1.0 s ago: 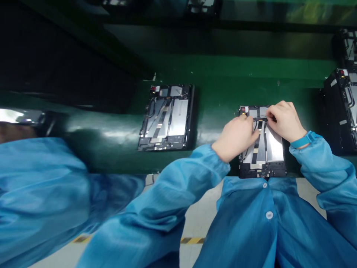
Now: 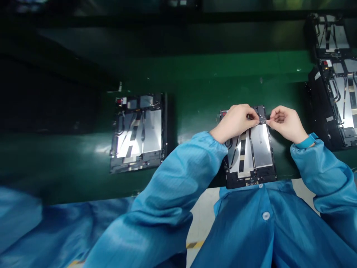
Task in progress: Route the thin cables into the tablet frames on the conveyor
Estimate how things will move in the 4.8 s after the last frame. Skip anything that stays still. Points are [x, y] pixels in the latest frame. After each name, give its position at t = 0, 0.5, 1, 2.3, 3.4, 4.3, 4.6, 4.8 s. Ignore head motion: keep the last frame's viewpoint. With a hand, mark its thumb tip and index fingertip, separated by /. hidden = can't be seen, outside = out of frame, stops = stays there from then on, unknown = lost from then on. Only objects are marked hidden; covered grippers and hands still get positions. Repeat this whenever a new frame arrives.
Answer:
left hand: [257, 121]/[258, 124] [262, 119]/[264, 119] [257, 118]/[258, 120] [222, 148]/[224, 149] [229, 156]/[220, 151] [226, 146]/[218, 140] [227, 143]/[217, 138] [228, 142]/[217, 138]
right hand: [265, 123]/[271, 120] [262, 117]/[271, 114] [262, 121]/[264, 113] [248, 129]/[248, 125] [234, 138]/[230, 144] [231, 131]/[228, 135] stops

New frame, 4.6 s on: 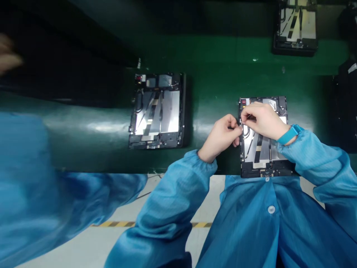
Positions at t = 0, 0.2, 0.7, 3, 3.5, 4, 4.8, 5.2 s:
open black tablet frame: [297, 26] [297, 26] [297, 26] [297, 26] [240, 17] [236, 9] [276, 89] [268, 129]
open black tablet frame: hidden hidden [349, 28] hidden [318, 28] [325, 23] outside outside
left hand: [242, 132]/[233, 126] [243, 131]/[232, 126] [242, 133]/[233, 125] [211, 58]/[208, 56] [241, 48]/[228, 49] [229, 29]/[223, 32] [260, 94]/[256, 101] [255, 155]/[254, 151]

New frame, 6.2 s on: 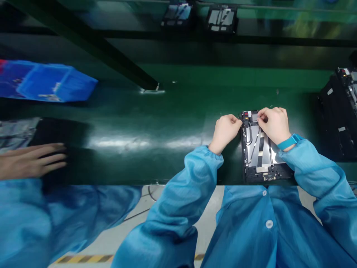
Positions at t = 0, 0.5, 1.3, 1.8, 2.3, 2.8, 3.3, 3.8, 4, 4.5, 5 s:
left hand: [238, 122]/[239, 127] [227, 129]/[227, 130] [244, 132]/[239, 126] [243, 128]/[241, 128] [243, 124]/[243, 127] [246, 123]/[244, 127] [255, 137]/[254, 132] [254, 134]/[251, 132] [255, 133]/[251, 132] [254, 134]/[251, 133] [265, 127]/[267, 126]
right hand: [260, 117]/[256, 118] [260, 129]/[257, 129] [260, 130]/[256, 131] [261, 132]/[256, 132] [263, 131]/[257, 130] [273, 119]/[270, 115] [275, 127]/[271, 124] [279, 124]/[279, 121] stops

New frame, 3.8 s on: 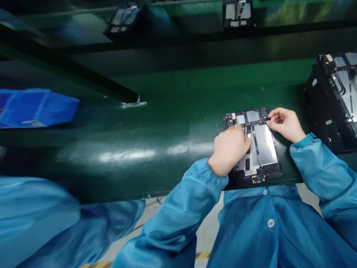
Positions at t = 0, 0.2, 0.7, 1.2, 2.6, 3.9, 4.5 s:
left hand: [243, 136]/[240, 134] [243, 136]/[240, 134] [242, 136]/[241, 135] [253, 128]/[255, 126] [264, 117]/[264, 120] [262, 116]/[263, 118] [245, 109]/[246, 105]
right hand: [267, 123]/[268, 120] [268, 124]/[268, 120] [268, 123]/[269, 119] [268, 123]/[270, 119] [266, 116]/[271, 110] [264, 121]/[269, 114] [266, 120]/[273, 115]

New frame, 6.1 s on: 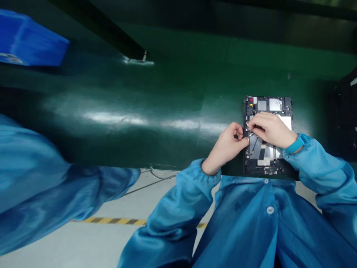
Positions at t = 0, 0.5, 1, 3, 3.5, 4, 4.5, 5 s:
open black tablet frame: [269, 136] [269, 136] [269, 136] [269, 136] [224, 123] [154, 105] stops
open black tablet frame: hidden hidden [345, 33] [345, 33] [345, 33] [327, 39] [321, 31] [295, 50]
left hand: [247, 142]/[242, 135] [247, 135]/[240, 132] [245, 134]/[241, 128] unknown
right hand: [253, 126]/[249, 132] [252, 125]/[248, 132] [252, 118]/[249, 121] [281, 114]/[281, 105] [245, 130]/[256, 100] [326, 60]/[328, 62] [344, 40]/[335, 50] [312, 63]/[307, 67]

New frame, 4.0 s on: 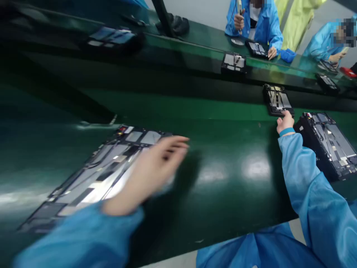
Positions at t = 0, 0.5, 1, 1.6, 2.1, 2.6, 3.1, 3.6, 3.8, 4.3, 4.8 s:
open black tablet frame: [278, 100] [273, 95] [260, 109] [259, 183] stops
right hand: [282, 111]/[284, 111] [288, 99]/[285, 104] [273, 114]/[271, 117] [275, 208]/[270, 188] [254, 148]/[257, 145] [242, 146]/[244, 149] [251, 162]/[249, 166] [252, 163]/[247, 164] [254, 166]/[250, 167] [253, 169]/[252, 172] [254, 169]/[252, 172]

